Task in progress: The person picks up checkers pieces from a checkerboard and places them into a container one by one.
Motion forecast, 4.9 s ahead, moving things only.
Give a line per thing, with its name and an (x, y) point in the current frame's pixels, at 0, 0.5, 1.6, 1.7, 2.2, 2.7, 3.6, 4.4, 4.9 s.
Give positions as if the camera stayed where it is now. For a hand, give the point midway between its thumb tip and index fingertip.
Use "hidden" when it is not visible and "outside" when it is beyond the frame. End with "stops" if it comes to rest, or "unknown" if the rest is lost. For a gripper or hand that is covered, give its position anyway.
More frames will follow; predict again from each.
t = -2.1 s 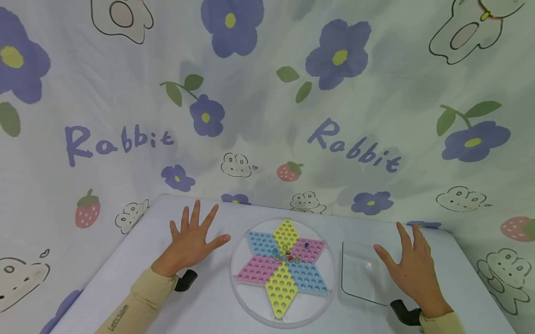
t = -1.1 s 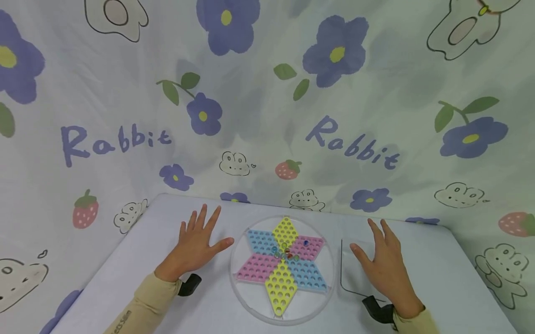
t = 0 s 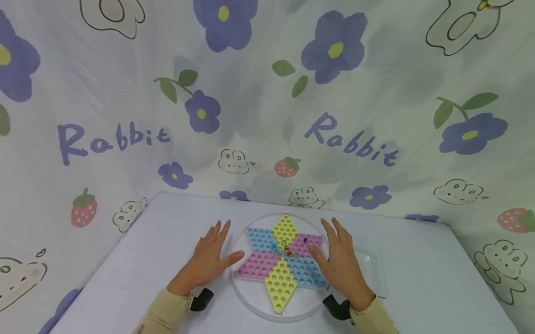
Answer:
green glass marble: (296, 255) hidden hidden hidden (297, 255) (297, 255) (301, 250) (311, 245) (320, 243)
right hand: (308, 235) (295, 238) (286, 252) (287, 252) (287, 256) (288, 258) (291, 254) (302, 249) (310, 247)

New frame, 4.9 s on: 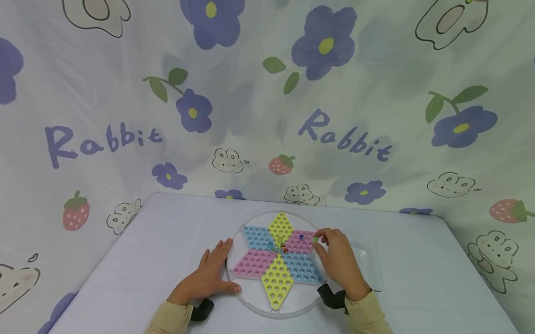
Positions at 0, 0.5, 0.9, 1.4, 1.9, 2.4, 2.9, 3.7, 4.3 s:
green glass marble: (315, 239) (326, 237) (334, 239) (340, 238) (343, 240) (344, 242) hidden hidden hidden
right hand: (306, 244) (318, 241) (327, 241) (333, 241) (335, 242) (336, 245) (335, 244) (314, 244) (298, 246)

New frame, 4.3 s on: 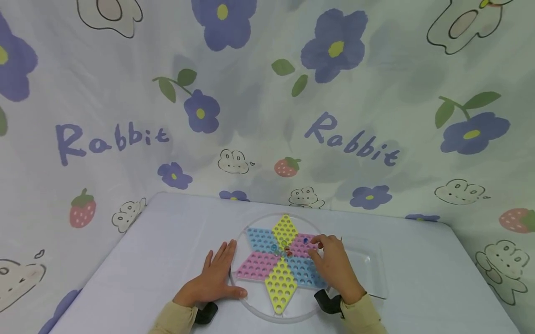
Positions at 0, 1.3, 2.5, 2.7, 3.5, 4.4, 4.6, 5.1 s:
red glass marble: (290, 253) (290, 253) (289, 254) (289, 254) (291, 255) (299, 253) (302, 253) (313, 253)
right hand: (302, 249) (283, 258) (280, 259) (281, 259) (284, 256) (291, 256) (294, 255) (305, 257)

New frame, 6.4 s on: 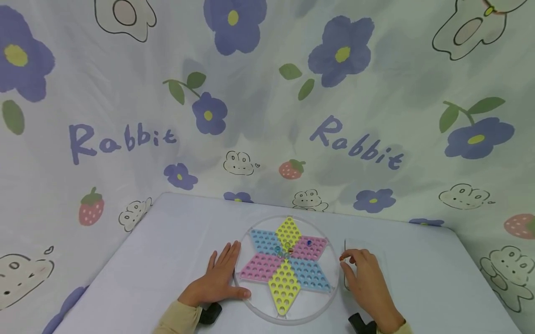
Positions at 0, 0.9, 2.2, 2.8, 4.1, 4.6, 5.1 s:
red glass marble: (342, 261) (348, 266) hidden hidden (372, 297) stops
right hand: (333, 264) (340, 269) (329, 261) (311, 255) (288, 250) (283, 251) (282, 251)

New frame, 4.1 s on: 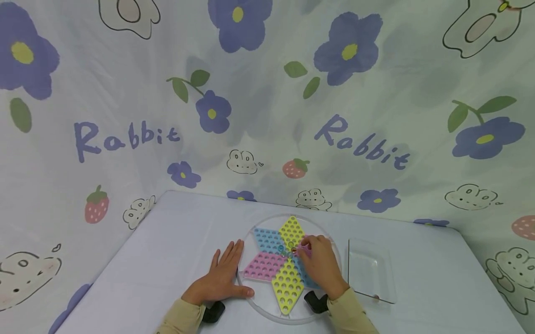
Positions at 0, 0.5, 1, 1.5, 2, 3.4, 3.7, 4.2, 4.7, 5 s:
red-brown glass marble: (293, 250) (294, 250) (294, 249) (294, 249) (295, 250) (305, 246) (309, 247) (318, 248) (326, 252) (330, 254)
right hand: (292, 250) (287, 251) (285, 251) (285, 252) (287, 252) (296, 249) (300, 250) (308, 252) (317, 255) (322, 258)

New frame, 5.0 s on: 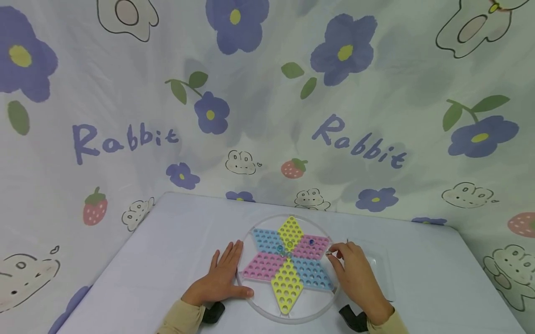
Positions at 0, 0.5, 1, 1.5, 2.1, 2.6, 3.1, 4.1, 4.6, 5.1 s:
red-brown glass marble: (329, 253) (339, 257) (348, 262) (352, 268) (353, 272) (350, 282) hidden hidden hidden hidden
right hand: (321, 257) (331, 261) (340, 266) (345, 272) (345, 278) (343, 274) (334, 264) (312, 250) (305, 246) (300, 242)

